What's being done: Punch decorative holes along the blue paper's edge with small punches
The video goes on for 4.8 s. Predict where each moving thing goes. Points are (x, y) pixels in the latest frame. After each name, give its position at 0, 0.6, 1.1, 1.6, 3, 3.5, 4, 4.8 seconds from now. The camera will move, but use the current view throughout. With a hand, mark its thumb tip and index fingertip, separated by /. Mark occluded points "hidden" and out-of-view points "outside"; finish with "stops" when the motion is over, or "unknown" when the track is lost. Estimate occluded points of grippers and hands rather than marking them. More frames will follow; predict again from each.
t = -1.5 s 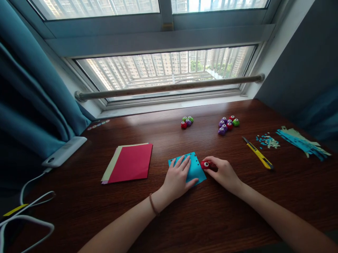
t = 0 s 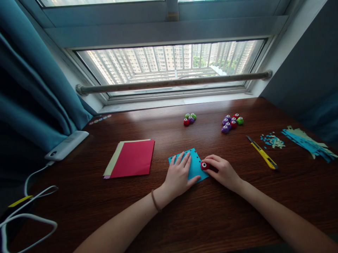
small red punch: (204, 166) (203, 168) (204, 168) hidden (204, 166) (211, 161) (219, 157) (211, 164)
left hand: (200, 177)/(193, 157) (199, 179)/(195, 156) (199, 179)/(197, 156) (198, 183)/(209, 167) (199, 179)/(200, 159) (200, 179)/(197, 162) (200, 179)/(197, 162) unknown
right hand: (207, 168)/(202, 164) (207, 170)/(201, 165) (207, 172)/(201, 164) (208, 175)/(202, 168) (209, 167)/(203, 163) (213, 162)/(211, 158) (213, 157)/(214, 160) (205, 165)/(206, 167)

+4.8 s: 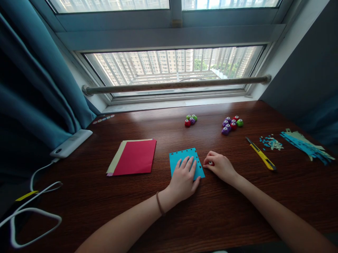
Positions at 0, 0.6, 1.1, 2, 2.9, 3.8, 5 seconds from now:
small red punch: (211, 163) (265, 138) (279, 136) (243, 125) (240, 127) stops
small purple punch: (192, 122) (192, 122) (192, 122) (192, 122) (192, 122) (195, 124) (208, 166)
right hand: (205, 165)/(206, 167) (256, 135)/(257, 137) (264, 134)/(267, 134) (237, 128)/(241, 123) (196, 122)/(195, 125) (196, 124)/(196, 119) (211, 169)/(208, 157)

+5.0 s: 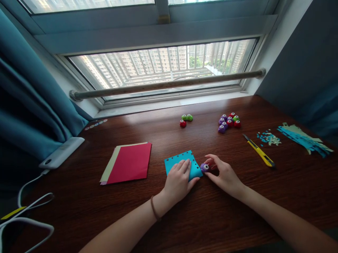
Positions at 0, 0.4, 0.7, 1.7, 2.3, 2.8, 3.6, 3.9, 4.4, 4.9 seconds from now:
left hand: (197, 179)/(191, 163) (198, 179)/(191, 163) (198, 179)/(191, 163) (197, 178)/(191, 163) (197, 178)/(189, 160) (198, 178)/(193, 160) (200, 180)/(199, 162) (198, 178)/(204, 167) (197, 179)/(204, 170) (197, 181)/(202, 173)
right hand: (208, 171)/(205, 158) (207, 171)/(206, 158) (208, 171)/(205, 158) (206, 171)/(204, 159) (206, 174)/(201, 162) (206, 174)/(201, 162) (206, 174)/(201, 162) (207, 174)/(201, 161) (205, 175)/(201, 162) (206, 184)/(196, 176)

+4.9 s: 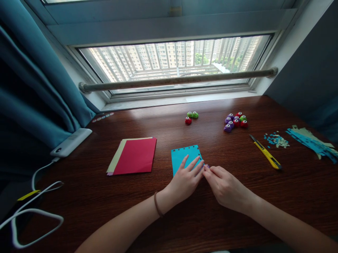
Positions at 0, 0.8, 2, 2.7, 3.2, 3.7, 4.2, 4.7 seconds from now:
small purple punch: (206, 167) hidden (220, 163) (228, 153) (304, 136) (268, 129) (244, 124) (240, 125)
left hand: (201, 178)/(206, 170) (200, 176)/(207, 168) (201, 176)/(202, 161) stops
right hand: (211, 181)/(201, 173) (208, 177)/(204, 177) (208, 165)/(212, 165) (219, 153)/(220, 155) (291, 129)/(293, 127) unknown

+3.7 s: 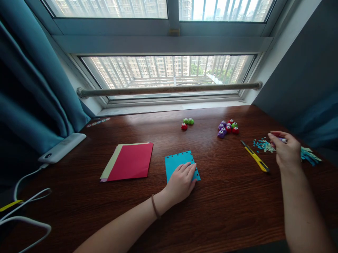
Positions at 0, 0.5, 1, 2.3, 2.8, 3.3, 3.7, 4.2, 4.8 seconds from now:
blue paper sheet: (182, 167) (182, 168) (181, 168) (181, 167) (181, 167) (183, 166) (186, 166) (186, 167) (187, 179)
small purple punch: (256, 135) (236, 131) (232, 132) stops
small red punch: (184, 127) (184, 127) (184, 127) (182, 128) (193, 142) (209, 156) (213, 156) stops

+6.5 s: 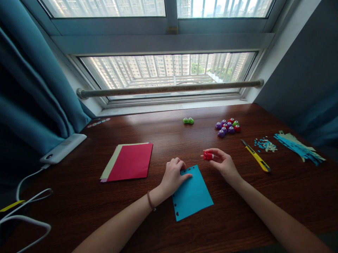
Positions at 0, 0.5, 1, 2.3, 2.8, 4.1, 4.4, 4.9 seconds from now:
small red punch: (208, 156) (207, 158) (206, 162) (202, 161) (202, 162) (199, 168) stops
left hand: (191, 176)/(185, 171) (189, 170)/(187, 171) (190, 168)/(188, 169) (190, 168)/(188, 169) (191, 168)/(188, 170) (190, 170)/(189, 172) (191, 172)/(190, 173) (191, 175)/(202, 167)
right hand: (207, 160)/(207, 152) (204, 164)/(206, 154) (206, 162)/(204, 161) (204, 165)/(202, 156) (203, 168)/(201, 158) (200, 172)/(198, 165) stops

